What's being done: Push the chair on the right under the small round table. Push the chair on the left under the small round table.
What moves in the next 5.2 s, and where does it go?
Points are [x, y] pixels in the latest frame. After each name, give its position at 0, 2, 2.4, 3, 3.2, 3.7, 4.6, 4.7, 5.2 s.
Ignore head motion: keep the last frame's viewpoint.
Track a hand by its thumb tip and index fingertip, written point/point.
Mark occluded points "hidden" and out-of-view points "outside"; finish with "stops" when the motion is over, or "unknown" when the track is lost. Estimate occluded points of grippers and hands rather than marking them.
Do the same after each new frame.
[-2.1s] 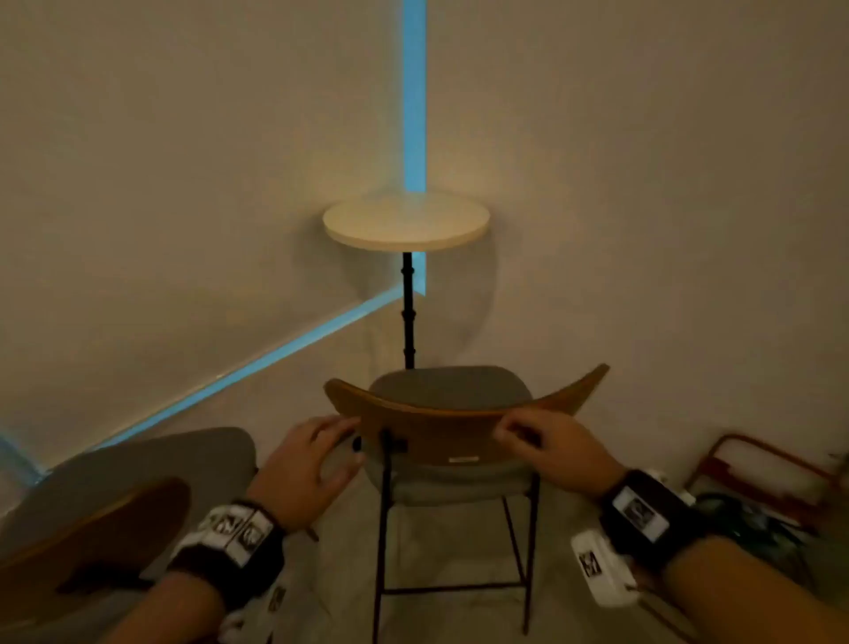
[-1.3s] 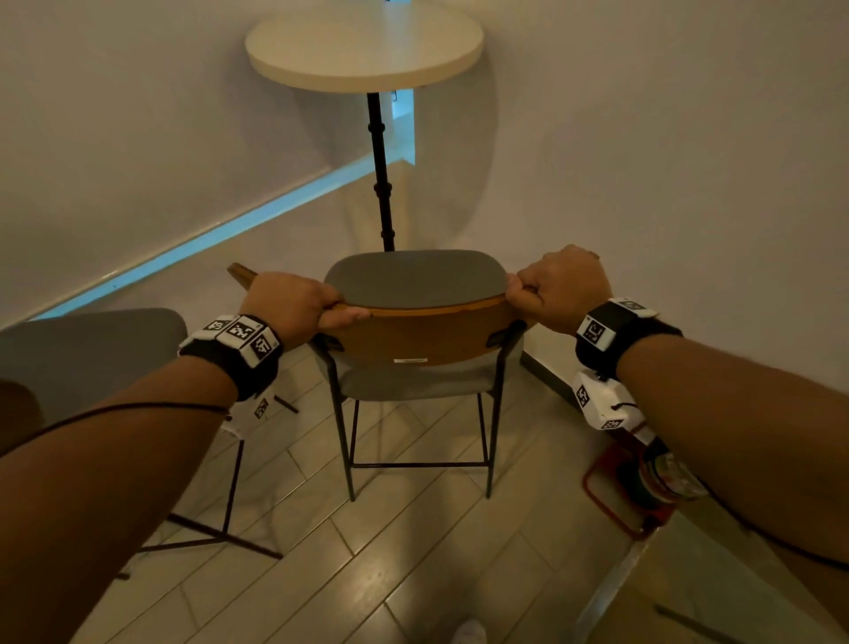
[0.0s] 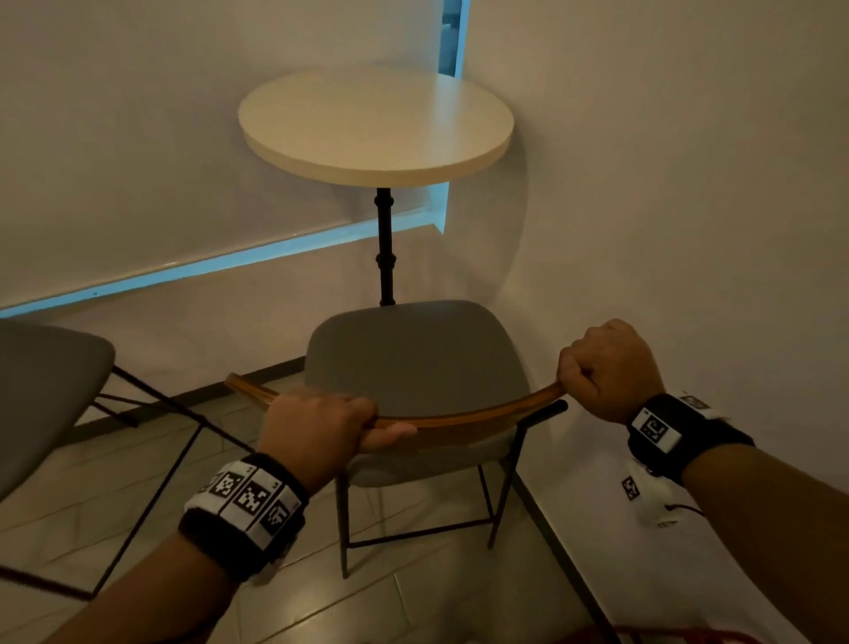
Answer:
grey chair with wooden backrest: [418, 398] [410, 348] stops
grey chair with wooden backrest: [37, 398] [37, 398] [37, 398] [37, 398] [37, 398] outside [52, 457] [58, 460] [108, 444]

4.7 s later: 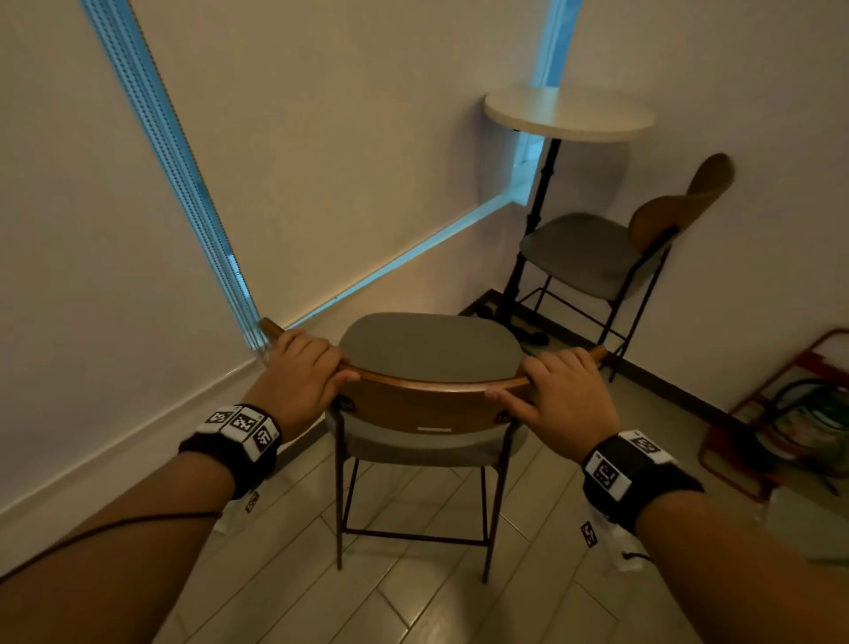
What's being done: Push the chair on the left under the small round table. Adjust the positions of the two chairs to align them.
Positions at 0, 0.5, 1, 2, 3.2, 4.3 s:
grey chair with wooden backrest: [428, 398] [451, 375] [461, 331] [461, 293] [464, 302] [475, 298]
left hand: [353, 366]/[340, 372] [376, 317]/[361, 326] [405, 249]/[393, 259] [401, 193]/[394, 206] [460, 222]/[433, 218] [518, 240]/[479, 239]
right hand: [493, 388]/[521, 389] [499, 356]/[531, 359] [502, 287]/[528, 297] [467, 233]/[489, 252] [711, 287]/[705, 284] [709, 182]/[711, 196]

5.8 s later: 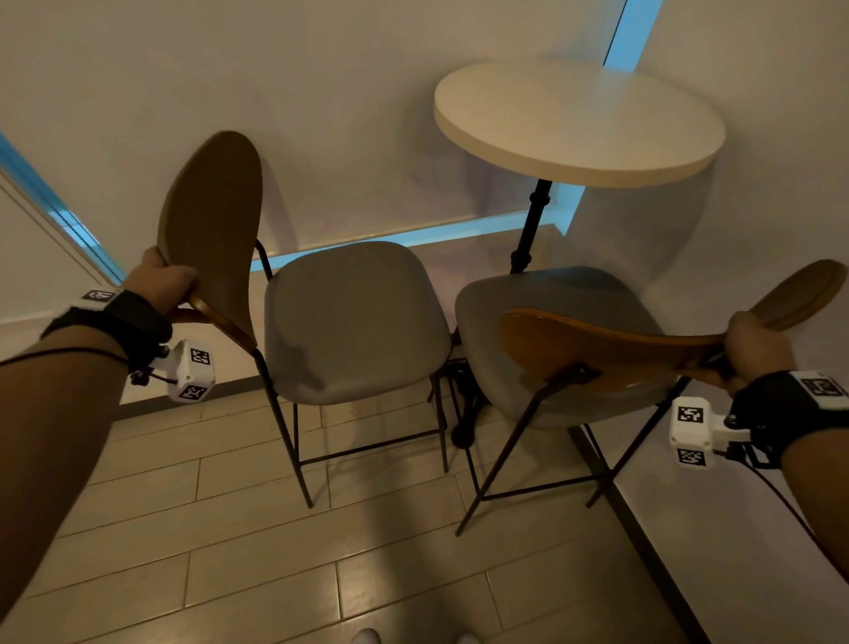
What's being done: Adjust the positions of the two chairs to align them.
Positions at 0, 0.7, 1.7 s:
left hand: [202, 278]/[182, 253] [227, 343]/[225, 324] [227, 336]/[232, 320]
right hand: [732, 321]/[719, 333] [642, 356]/[665, 357] [640, 352]/[662, 350]

